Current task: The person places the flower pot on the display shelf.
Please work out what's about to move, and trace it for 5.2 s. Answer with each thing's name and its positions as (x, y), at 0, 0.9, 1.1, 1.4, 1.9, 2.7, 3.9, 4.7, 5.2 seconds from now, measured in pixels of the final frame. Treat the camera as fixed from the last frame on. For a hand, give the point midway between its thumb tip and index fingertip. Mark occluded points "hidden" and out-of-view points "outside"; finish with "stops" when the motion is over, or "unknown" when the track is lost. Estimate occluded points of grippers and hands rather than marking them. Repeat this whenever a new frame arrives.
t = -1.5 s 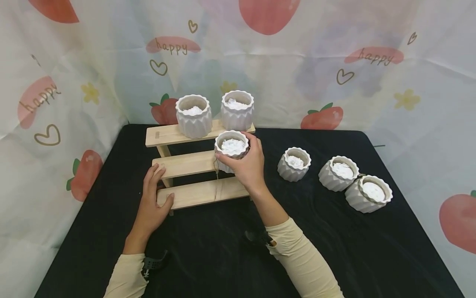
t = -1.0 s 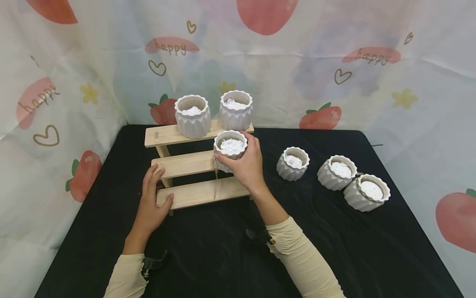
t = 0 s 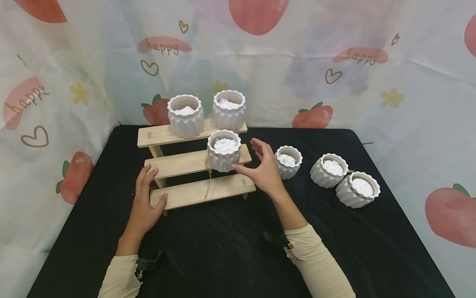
white ribbed flower pot: (288, 161) (288, 161) (288, 161) (286, 162) (286, 162) (285, 164) (282, 168) (254, 182) (223, 192)
right hand: (251, 152) (301, 155) (301, 156) (299, 156) (296, 157) (295, 159) (292, 161) (262, 177) (231, 186)

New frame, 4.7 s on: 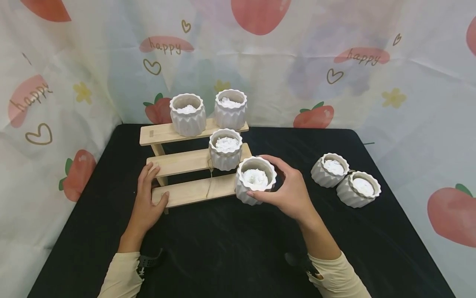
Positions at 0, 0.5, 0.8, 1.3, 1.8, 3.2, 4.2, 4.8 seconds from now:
white ribbed flower pot: (255, 180) (226, 189) (211, 186) (193, 172) (182, 164) (180, 154) stops
right hand: (263, 175) (233, 184) (218, 181) (200, 167) (191, 157) (188, 148) (190, 146) (230, 139)

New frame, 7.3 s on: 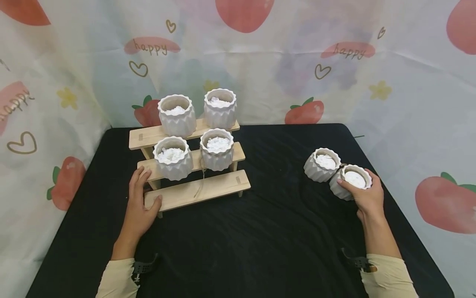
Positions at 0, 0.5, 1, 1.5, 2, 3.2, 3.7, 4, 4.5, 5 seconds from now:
white ribbed flower pot with twine: (350, 182) (350, 182) (350, 182) (353, 178) (347, 178) (296, 175) (273, 173) (263, 175) (248, 177) (242, 176)
right hand: (360, 174) (359, 175) (358, 175) (360, 171) (352, 170) (300, 168) (277, 168) (267, 170) (250, 173) (246, 173)

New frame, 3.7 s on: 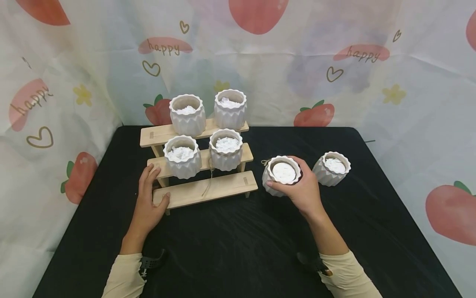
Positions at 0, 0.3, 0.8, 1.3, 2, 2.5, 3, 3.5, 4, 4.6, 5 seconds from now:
white ribbed flower pot with twine: (281, 175) (271, 176) (255, 178) (249, 177) stops
right hand: (286, 170) (275, 172) (258, 174) (253, 174) (253, 174) (254, 173) (263, 176) (295, 178) (355, 168) (343, 163) (339, 161)

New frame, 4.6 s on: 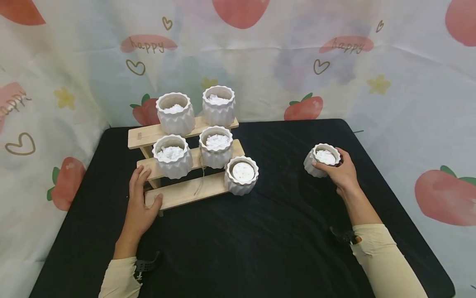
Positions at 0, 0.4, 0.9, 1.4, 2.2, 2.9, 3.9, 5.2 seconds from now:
white ribbed flower pot: (322, 160) (321, 159) (321, 160) (321, 161) (316, 170) (302, 181) (239, 204) (200, 182)
right hand: (333, 155) (329, 153) (329, 154) (330, 155) (322, 163) (308, 176) (245, 202) (207, 183)

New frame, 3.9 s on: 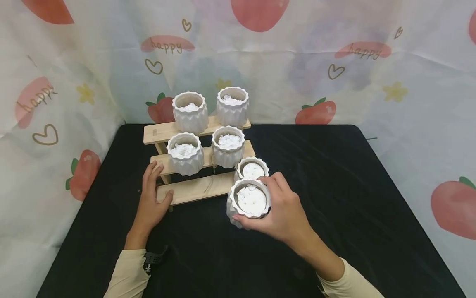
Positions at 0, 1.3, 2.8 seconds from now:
white ribbed flower pot: (249, 203) (212, 180) (210, 179)
right hand: (255, 201) (217, 181) (216, 176)

